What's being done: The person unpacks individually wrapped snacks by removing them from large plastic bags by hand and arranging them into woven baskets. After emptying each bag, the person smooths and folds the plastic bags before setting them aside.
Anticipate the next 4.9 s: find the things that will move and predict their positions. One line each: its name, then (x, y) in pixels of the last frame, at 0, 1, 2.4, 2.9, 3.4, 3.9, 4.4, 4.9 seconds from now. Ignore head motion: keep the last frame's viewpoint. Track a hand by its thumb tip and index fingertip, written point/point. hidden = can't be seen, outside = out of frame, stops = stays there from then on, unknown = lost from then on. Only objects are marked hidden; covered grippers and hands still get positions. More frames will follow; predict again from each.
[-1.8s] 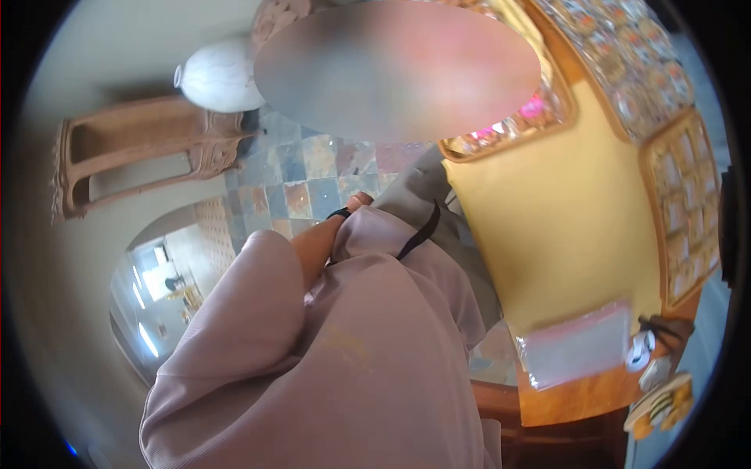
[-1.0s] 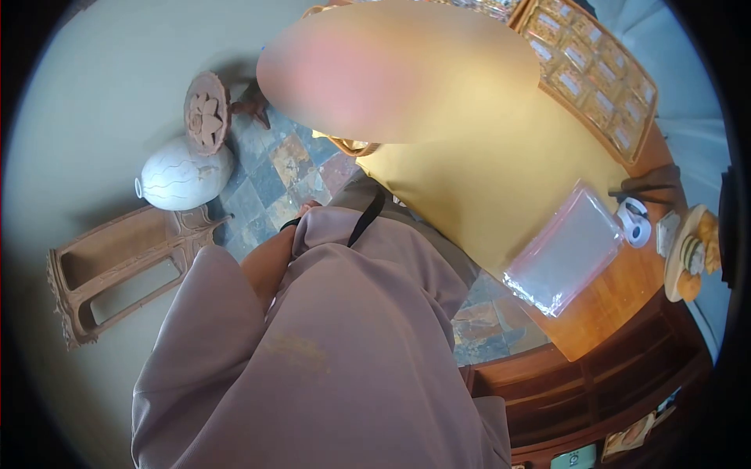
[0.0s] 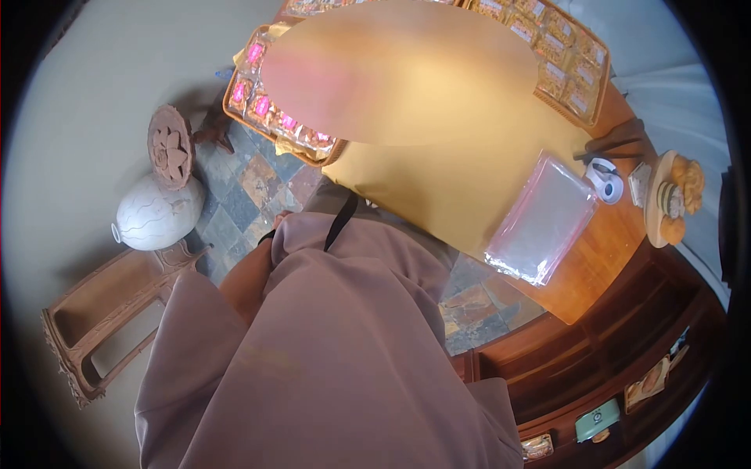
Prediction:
large clear plastic bag: (542, 219) (542, 219) (560, 256) (486, 200) (451, 206) (455, 216) (457, 172) (439, 198)
left hand: (295, 240)/(291, 239) (325, 185)/(327, 175) (456, 234)/(471, 226) (440, 219)/(458, 217) (448, 232)/(452, 225) (435, 243)/(440, 236) (407, 139)/(410, 123) (411, 257)/(439, 244)
right hand: (450, 309)/(454, 304) (492, 285)/(496, 281) (553, 315)/(555, 300) (511, 260)/(511, 244) (424, 258)/(455, 237) (471, 254)/(469, 242) (475, 257)/(471, 241) (494, 268)/(468, 238)

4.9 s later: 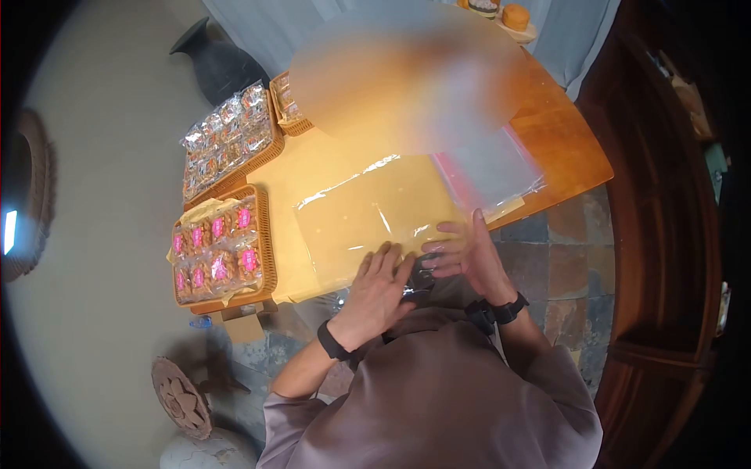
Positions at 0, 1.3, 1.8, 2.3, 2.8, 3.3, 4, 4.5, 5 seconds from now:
large clear plastic bag: (373, 225) (365, 204) (359, 212) (350, 211) stops
left hand: (411, 301)/(413, 255) (382, 260)/(374, 258) (357, 251)/(354, 245) (351, 258)/(352, 248) (350, 264)/(349, 254) (350, 260)/(349, 250) (346, 244)/(343, 235) (299, 265)/(290, 261) (239, 266)/(220, 266)
right hand: (476, 208)/(437, 229) (406, 280)/(399, 270) (406, 265)/(401, 251) (549, 328)/(486, 301) (636, 415)/(628, 410) (683, 365)/(692, 356) outside (374, 254)/(356, 224) (391, 231)/(385, 221)

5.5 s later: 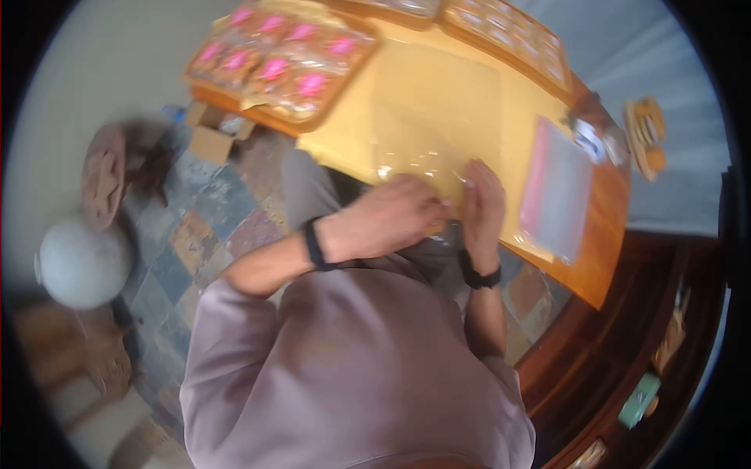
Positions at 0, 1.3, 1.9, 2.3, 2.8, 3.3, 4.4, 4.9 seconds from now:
large clear plastic bag: (437, 141) (440, 125) (447, 117) (449, 116) (439, 112) (437, 110) (418, 117) (418, 117)
wrapped snack with pink label: (428, 215) (411, 88) (420, 73) (429, 61) (421, 52) (412, 54) stops
left hand: (422, 232)/(447, 211) (448, 175)/(437, 126) (448, 163)/(427, 98) (451, 166)/(437, 87) (440, 166)/(431, 74) (440, 157)/(421, 101) (259, 57)/(238, 45) (264, 54)/(241, 47)
right hand: (470, 183)/(470, 171) (465, 186)/(466, 172) (462, 187)/(467, 169) (464, 189)/(470, 169) (458, 191)/(463, 173) stops

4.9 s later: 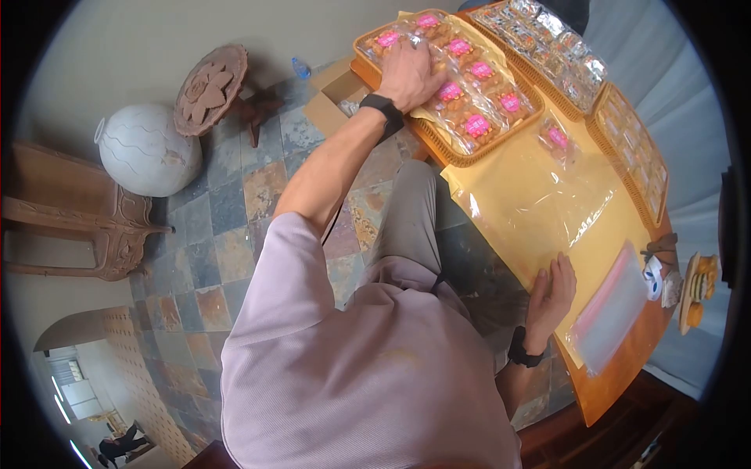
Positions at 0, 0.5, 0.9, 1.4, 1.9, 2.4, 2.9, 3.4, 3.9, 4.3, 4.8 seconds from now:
large clear plastic bag: (546, 199) (542, 202) (552, 196) (548, 199) (559, 205) (561, 203) (568, 202) stops
wrapped snack with pink label: (417, 56) (519, 285) (505, 257) (481, 241) (524, 269) (549, 215) (570, 218) (582, 199) (587, 187) (592, 189) (598, 192)
left hand: (445, 73)/(425, 53) (506, 304)/(516, 290) (500, 275)/(529, 246) (480, 254)/(502, 218) (518, 289)/(544, 253) (549, 242)/(571, 221) (548, 254)/(574, 234) (556, 252)/(578, 227) (569, 241)/(582, 209) (564, 247)/(587, 201) (574, 251)/(591, 203)
right hand: (546, 273)/(555, 260) (548, 277)/(554, 267) (535, 269)/(562, 252) (527, 263)/(540, 253) (565, 259)/(567, 252) (560, 265)/(568, 253) (545, 271)/(577, 259) (553, 274)/(579, 262) (554, 276)/(577, 262) (554, 276)/(571, 263) (553, 278)/(568, 265)

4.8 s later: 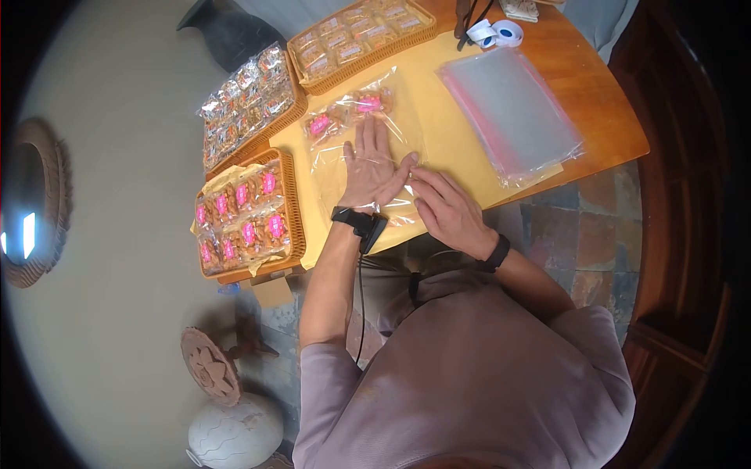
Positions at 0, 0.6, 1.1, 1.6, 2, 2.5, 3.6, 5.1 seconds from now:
large clear plastic bag: (366, 150) (367, 153) (361, 153) (361, 157) (360, 168) (353, 176) (349, 184) (356, 183)
wrapped snack with pink label: (207, 252) (207, 252) (207, 252) (207, 252) (207, 252) (207, 252) (206, 247) (362, 229)
left hand: (416, 157)/(375, 121) (412, 153)/(373, 117) (409, 150)/(365, 120) (399, 159)/(349, 136) (399, 183)/(358, 154) (376, 270)/(364, 238) (214, 248)/(207, 248) (364, 228)/(356, 205)

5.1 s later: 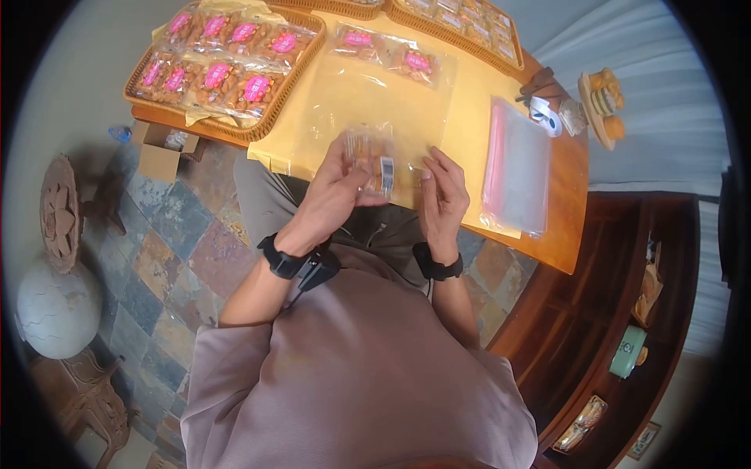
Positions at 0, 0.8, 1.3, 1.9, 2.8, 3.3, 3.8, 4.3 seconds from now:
large clear plastic bag: (375, 115) (382, 112) (384, 113) (373, 111) (364, 108) (370, 104) (371, 99) (379, 101)
wrapped snack with pink label: (370, 161) (381, 139) (379, 141) (381, 149) (392, 110) (384, 85) (385, 79) (373, 58)
left hand: (371, 161)/(369, 134) (372, 170)/(392, 138) (377, 191)/(387, 160) (373, 185)/(378, 171) (391, 124)/(398, 126) (382, 97)/(393, 96) (386, 81)/(392, 82) (374, 70)/(374, 71)
right hand: (425, 172)/(425, 162) (426, 172)/(426, 159) (427, 175)/(426, 165) (404, 170)/(409, 141) (403, 166)/(401, 143) (400, 168)/(403, 135) (397, 178)/(397, 147) (394, 178)/(396, 151)

